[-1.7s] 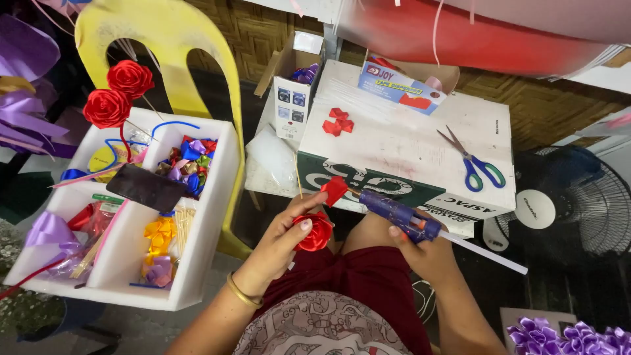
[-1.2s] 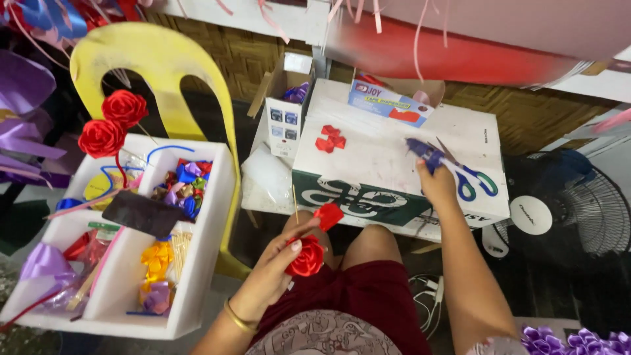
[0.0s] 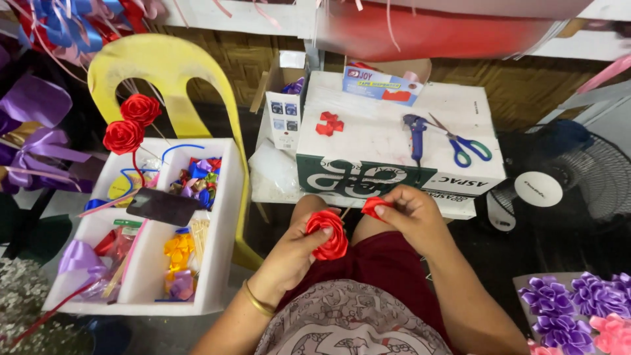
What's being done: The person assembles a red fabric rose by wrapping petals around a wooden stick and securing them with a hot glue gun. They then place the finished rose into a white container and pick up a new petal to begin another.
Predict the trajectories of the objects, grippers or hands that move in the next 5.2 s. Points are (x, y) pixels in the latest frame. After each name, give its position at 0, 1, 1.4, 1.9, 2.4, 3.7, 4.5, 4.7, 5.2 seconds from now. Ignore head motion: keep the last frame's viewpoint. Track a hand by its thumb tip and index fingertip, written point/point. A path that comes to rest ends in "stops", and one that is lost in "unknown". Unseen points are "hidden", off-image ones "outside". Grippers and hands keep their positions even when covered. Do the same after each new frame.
red fabric rose on wooden stick: (327, 235) (350, 256) (349, 253) (343, 244) (336, 237) (350, 244) (342, 240) (343, 232) (344, 235)
red fabric petal: (375, 207) (364, 244) (365, 244) (359, 225) (360, 219) (366, 239) hidden hidden hidden
left hand: (333, 230)/(335, 223) (341, 255)/(347, 225) (343, 255)/(350, 222) (349, 239)/(350, 227) (347, 229)/(344, 230) (347, 241)/(352, 228) (352, 242)/(349, 207) (334, 219)/(350, 210) (301, 201)/(353, 207)
right hand: (376, 212)/(381, 208) (375, 249)/(379, 249) (373, 251)/(373, 246) (370, 232)/(368, 226) (360, 226)/(362, 235) (361, 235)/(357, 225) (350, 238)/(355, 236) (358, 225)/(363, 223) (334, 235)/(337, 214)

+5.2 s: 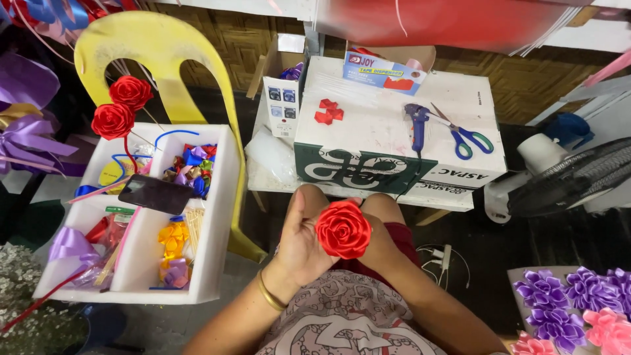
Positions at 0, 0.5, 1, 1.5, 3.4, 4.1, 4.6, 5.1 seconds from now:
red fabric rose on wooden stick: (343, 230) (340, 234) (294, 211) (285, 199) (300, 198) (310, 204) stops
blue hot glue gun: (418, 122) (418, 122) (418, 122) (418, 122) (413, 100) (378, 194) (379, 195) (390, 185)
red fabric petal: (323, 117) (323, 117) (323, 117) (318, 114) (296, 168) (325, 156) (330, 157) (331, 160)
left hand: (300, 195)/(353, 202) (316, 199)/(352, 209) (295, 205)/(308, 186) (253, 175)/(299, 176) (290, 177)/(308, 171) (299, 190)/(322, 175) (302, 192)/(323, 175) (298, 195)/(321, 176)
right hand: (333, 229)/(336, 208) (344, 230)/(340, 223) (347, 182)/(346, 178) (326, 120)/(317, 107) (400, 100)/(406, 110) (376, 208)/(384, 206) (376, 209)/(394, 213) (379, 203)/(393, 197)

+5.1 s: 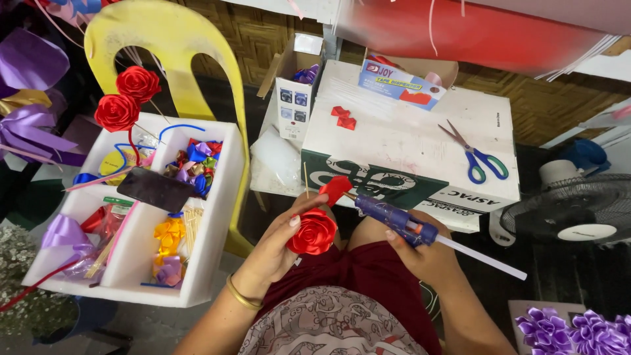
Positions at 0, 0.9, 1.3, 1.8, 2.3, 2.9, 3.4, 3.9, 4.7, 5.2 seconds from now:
red fabric rose on wooden stick: (312, 232) (307, 235) (312, 237) (332, 258) (336, 262) (354, 296) (355, 293) (354, 291) (343, 260) (346, 255)
blue hot glue gun: (396, 219) (430, 142) (427, 135) (429, 143) stops
red fabric petal: (335, 189) (334, 196) (341, 201) (359, 226) (388, 242) (382, 284) (377, 288) (375, 290) (371, 246) (369, 248)
left hand: (297, 219)/(323, 197) (294, 217)/(320, 205) (300, 220)/(326, 210) (325, 238)/(354, 232) (348, 263)/(351, 240) (347, 287)/(354, 260) (348, 287)/(360, 260) (347, 283)/(366, 263) (352, 249)/(349, 249) (350, 251)/(347, 232)
right hand: (383, 233)/(398, 227) (425, 147)/(425, 156) (418, 137)/(430, 141) (361, 224)/(360, 224) (387, 251)/(400, 247) (385, 287)/(395, 291) (382, 293)/(390, 295) (381, 299)/(387, 294) (375, 253)/(369, 253) (370, 255)/(365, 263)

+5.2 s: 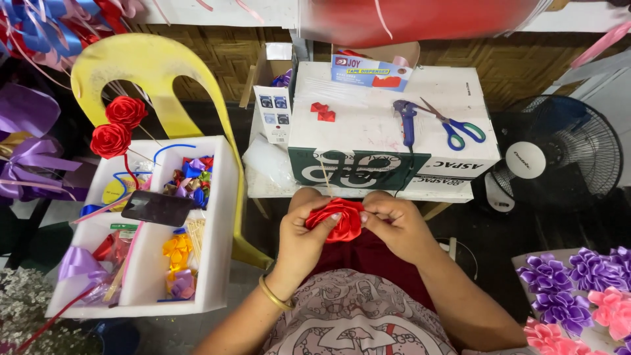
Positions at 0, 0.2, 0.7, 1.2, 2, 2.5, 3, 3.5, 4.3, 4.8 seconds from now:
red fabric rose on wooden stick: (336, 220) (336, 218) (346, 228) (346, 231) (328, 218) (328, 220) (330, 220) (332, 215) (293, 194) (290, 190)
red fabric petal: (326, 116) (326, 116) (326, 116) (326, 116) (326, 116) (326, 116) (326, 116) (326, 116) (323, 115) (329, 130)
left hand: (340, 216)/(334, 200) (340, 215)/(333, 196) (337, 228)/(345, 215) (337, 229)/(344, 218) (293, 190)/(339, 190) (276, 190)/(333, 194) (278, 187)/(330, 194) (286, 180)/(338, 184) (257, 176)/(296, 173) (293, 185)/(295, 167)
right hand: (356, 215)/(353, 224) (357, 216)/(352, 220) (359, 220)/(352, 210) (359, 217)/(353, 214) (355, 220)/(357, 218) (369, 194)/(397, 157) (324, 220)/(327, 189) (320, 212)/(324, 209) (317, 118)/(323, 117) (338, 131)/(335, 137)

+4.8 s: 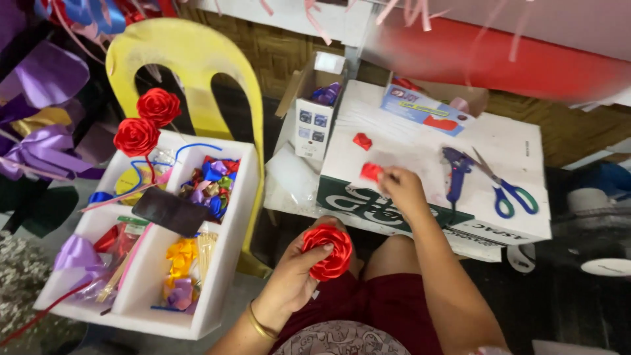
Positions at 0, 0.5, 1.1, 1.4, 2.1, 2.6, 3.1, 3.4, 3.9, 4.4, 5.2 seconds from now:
red fabric rose on wooden stick: (326, 251) (348, 285) (345, 287) (357, 285) (374, 304) (371, 303) (368, 301) (358, 295) (346, 285) (371, 325) outside
blue hot glue gun: (456, 170) (456, 170) (455, 166) (462, 267) (454, 313) (461, 304) (462, 293) (467, 228) (460, 162) (494, 204) (494, 204)
red fabric petal: (372, 172) (389, 259) (393, 254) (401, 251) (425, 274) (423, 272) (418, 266) (409, 260) (393, 253) (425, 309) outside
left hand: (332, 248)/(336, 225) (357, 288)/(366, 258) (353, 290)/(363, 243) (366, 289)/(372, 240) (382, 312)/(392, 258) (383, 310)/(385, 252) (378, 307)/(383, 252) (370, 302)/(373, 248) (354, 292)/(362, 245) (376, 335)/(401, 288) (384, 347)/(397, 326)
right hand: (381, 176)/(376, 181) (413, 224)/(412, 211) (446, 173)/(447, 172) (452, 284)/(442, 266) (445, 327)/(446, 316) (450, 318)/(451, 309) (452, 307)/(449, 291) (458, 240)/(448, 234) (451, 166)/(459, 173) (408, 285)/(404, 281) outside

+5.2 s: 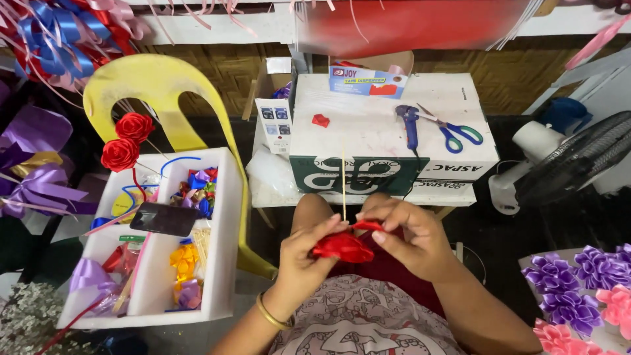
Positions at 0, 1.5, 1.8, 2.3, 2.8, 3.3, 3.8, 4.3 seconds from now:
red fabric rose on wooden stick: (342, 248) (339, 235) (341, 229) (341, 224) (349, 227) (346, 231) (345, 229) (332, 216)
red fabric petal: (368, 226) (366, 214) (362, 213) hidden hidden hidden hidden hidden
left hand: (342, 246)/(339, 216) (350, 224)/(348, 227) (347, 221)/(343, 223) (346, 218)/(343, 210) (347, 230)/(349, 208) (340, 227)/(345, 216) (340, 224)/(344, 213) (294, 190)/(337, 186)
right hand: (376, 233)/(381, 235) (367, 218)/(359, 221) (366, 220)/(360, 227) (365, 220)/(358, 229) (363, 226)/(357, 215) (358, 220)/(366, 234) (355, 220)/(362, 231) (388, 191)/(375, 186)

